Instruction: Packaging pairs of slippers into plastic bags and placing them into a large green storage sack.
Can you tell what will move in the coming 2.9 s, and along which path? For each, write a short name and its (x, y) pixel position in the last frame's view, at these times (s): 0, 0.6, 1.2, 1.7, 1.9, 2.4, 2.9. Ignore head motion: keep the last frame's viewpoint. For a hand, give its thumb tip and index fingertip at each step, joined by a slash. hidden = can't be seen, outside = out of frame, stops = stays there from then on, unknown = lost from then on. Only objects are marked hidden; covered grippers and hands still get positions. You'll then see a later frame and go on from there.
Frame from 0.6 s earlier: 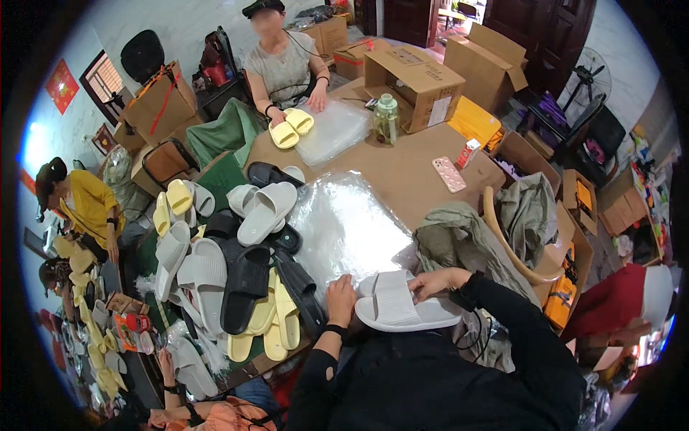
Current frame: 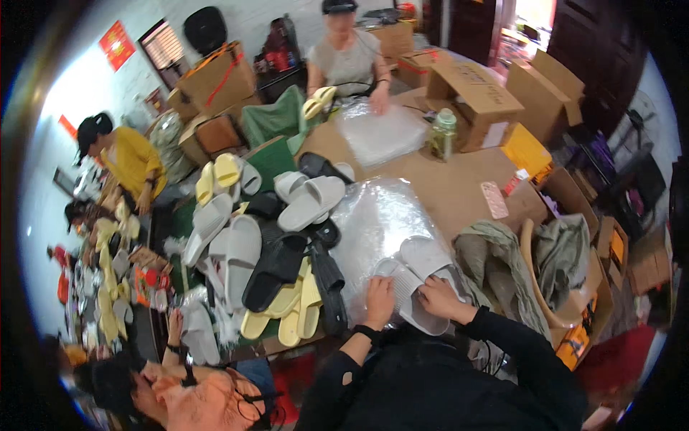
pair of light gray slippers: (420, 282) (409, 260) (402, 257) (394, 254) (388, 251) (415, 233) (447, 188)
clear plastic bag: (385, 239) (384, 229) (395, 241) (388, 250) (389, 255) (409, 230) (443, 186)
left hand: (391, 286)/(394, 278) (393, 287)/(389, 275) (374, 291)/(376, 270) (396, 295)/(395, 281) (384, 278)/(381, 264) (390, 272)/(389, 252) (300, 280)/(291, 271)
right hand: (423, 300)/(424, 294) (413, 279)/(414, 272) (401, 268)/(406, 260) (396, 253)/(395, 233) (399, 280)/(398, 251) (435, 233)/(428, 223) (462, 205)/(463, 201)

